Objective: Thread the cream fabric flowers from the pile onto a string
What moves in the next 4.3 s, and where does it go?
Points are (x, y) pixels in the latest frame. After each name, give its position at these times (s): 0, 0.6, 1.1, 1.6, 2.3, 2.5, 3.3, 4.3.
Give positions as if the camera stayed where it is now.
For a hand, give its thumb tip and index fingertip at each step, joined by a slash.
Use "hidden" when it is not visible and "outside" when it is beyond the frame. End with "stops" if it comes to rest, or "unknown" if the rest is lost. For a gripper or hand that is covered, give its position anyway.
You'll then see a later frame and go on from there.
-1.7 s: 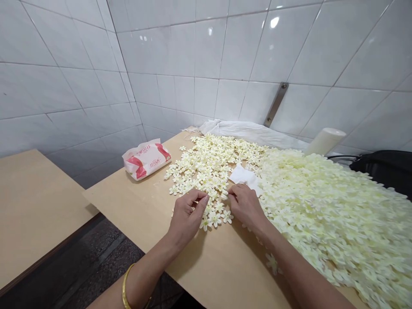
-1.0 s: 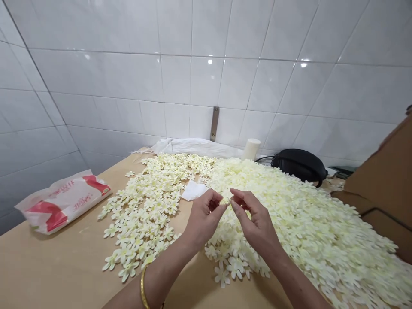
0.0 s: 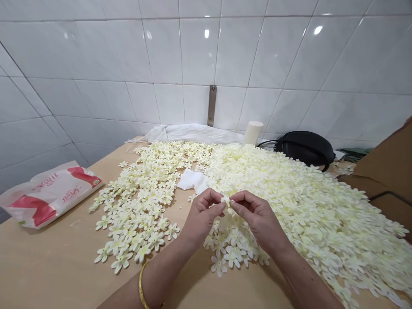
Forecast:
small cream fabric flower cluster: (225, 202) (224, 201) (221, 197) (224, 202) (215, 205) (212, 210) (214, 210) (216, 212)
left hand: (229, 203)/(224, 206) (224, 194)/(223, 201) (221, 198)/(214, 201) (226, 201)/(218, 204) (214, 203)/(206, 211) (213, 201)/(203, 212) (213, 205)/(206, 214) (216, 211)/(209, 214)
right hand: (230, 203)/(229, 203) (229, 195)/(230, 201) (227, 198)/(226, 195) (228, 200)/(232, 212) (224, 207)/(222, 205) (220, 212)/(212, 212) (220, 207)/(219, 214) (221, 207)/(221, 214)

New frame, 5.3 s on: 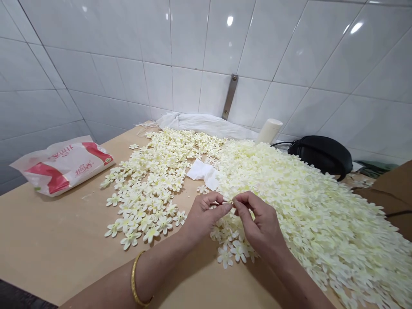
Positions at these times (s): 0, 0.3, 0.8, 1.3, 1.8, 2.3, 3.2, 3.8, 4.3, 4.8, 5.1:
small cream fabric flower cluster: (230, 203) (230, 204) (236, 204) (235, 208) (228, 205) (230, 206) (240, 200) (235, 203) (238, 211) (237, 207) (233, 205)
left hand: (234, 204)/(225, 212) (236, 207)/(227, 214) (239, 210)/(227, 219) (239, 210)/(233, 215) (230, 197)/(223, 209) (235, 208)/(228, 212) (229, 199)/(222, 202) (236, 208)/(228, 214) (237, 206)/(228, 214) (237, 207)/(226, 212) (235, 206)/(224, 209)
right hand: (237, 202)/(233, 205) (235, 198)/(222, 201) (233, 202)/(237, 212) (237, 196)/(246, 217) (233, 204)/(228, 208) (233, 203)/(231, 211) (243, 193)/(243, 205) (233, 202)/(236, 214) (237, 195)/(244, 217) (240, 194)/(239, 212) (239, 200)/(235, 205)

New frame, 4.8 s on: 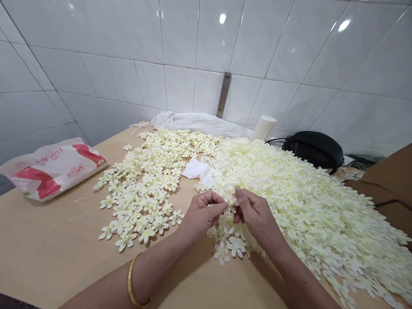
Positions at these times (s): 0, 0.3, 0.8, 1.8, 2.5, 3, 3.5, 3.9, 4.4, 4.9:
small cream fabric flower cluster: (232, 203) (228, 202) (228, 197) (225, 200) (223, 197) (226, 201) (226, 200) (220, 205) (225, 202) (233, 195)
left hand: (232, 204)/(222, 209) (229, 203)/(219, 207) (226, 202)/(223, 206) (225, 194)/(222, 199) (220, 196)/(218, 203) (228, 200)/(222, 206) (226, 198)/(217, 205) (223, 193)/(213, 207) (227, 203)/(218, 203) (223, 197)/(213, 201)
right hand: (234, 191)/(234, 209) (233, 197)/(230, 201) (229, 197)/(230, 207) (227, 200)/(232, 211) (229, 199)/(226, 195) (231, 197)/(235, 211) (231, 197)/(230, 200) (226, 201)/(224, 205) (230, 200)/(226, 202) (238, 194)/(236, 195)

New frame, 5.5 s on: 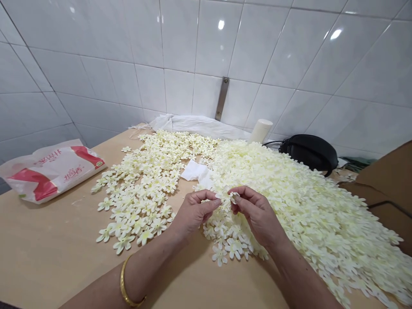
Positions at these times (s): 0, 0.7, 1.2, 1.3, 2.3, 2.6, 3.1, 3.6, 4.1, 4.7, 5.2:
small cream fabric flower cluster: (233, 197) (234, 196) (225, 203) (216, 206) (208, 208) (206, 205) (208, 202) (203, 199) (206, 205) (221, 204) (217, 205)
left hand: (224, 201)/(218, 206) (225, 203)/(223, 210) (222, 203)/(217, 209) (220, 202)/(216, 209) (202, 183)/(217, 192) (213, 200)/(214, 190) (212, 197)/(216, 188) (194, 175)/(212, 184) (209, 184)/(220, 191) (222, 203)/(214, 203) (225, 206)/(220, 203)
right hand: (232, 197)/(229, 197) (234, 193)/(239, 208) (231, 194)/(230, 209) (234, 192)/(230, 202) (231, 201)/(223, 196) (239, 195)/(235, 192) (271, 282)/(262, 296) (212, 206)/(203, 199) (211, 209)/(205, 207) (225, 197)/(225, 205) (220, 200)/(222, 206)

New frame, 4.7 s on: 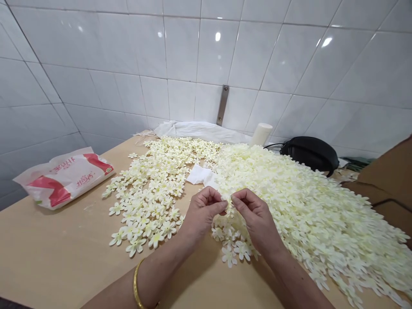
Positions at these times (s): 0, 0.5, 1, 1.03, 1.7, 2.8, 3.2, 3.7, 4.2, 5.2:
small cream fabric flower cluster: (229, 204) (226, 206) (227, 206) (227, 206) (222, 209) (228, 202) (227, 202) (229, 205) (241, 206) (225, 202)
left hand: (230, 203)/(222, 204) (234, 207)/(228, 204) (231, 202)/(221, 208) (230, 202)/(221, 208) (228, 197)/(226, 207) (232, 205)/(223, 207) (233, 207)/(224, 200) (231, 201)/(223, 206) (221, 197)/(213, 198) (228, 205)/(223, 205)
right hand: (233, 197)/(233, 206) (228, 201)/(230, 207) (228, 197)/(230, 205) (227, 197)/(229, 205) (228, 201)/(226, 198) (230, 197)/(228, 198) (228, 201)/(232, 212) (232, 196)/(237, 214) (238, 191)/(244, 211) (229, 201)/(224, 205)

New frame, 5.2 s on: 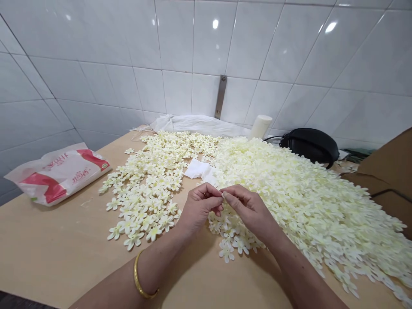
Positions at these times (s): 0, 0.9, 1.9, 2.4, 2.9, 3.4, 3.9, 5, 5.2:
left hand: (225, 199)/(220, 199) (225, 191)/(219, 197) (227, 197)/(218, 200) (224, 189)/(218, 202) (229, 198)/(223, 200) (225, 193)/(220, 195) stops
right hand: (226, 194)/(221, 199) (225, 195)/(230, 203) (231, 195)/(228, 195) (225, 198)/(218, 199) (230, 193)/(228, 202) (240, 186)/(241, 189) (229, 194)/(227, 201) (228, 196)/(221, 200) (227, 197)/(221, 204)

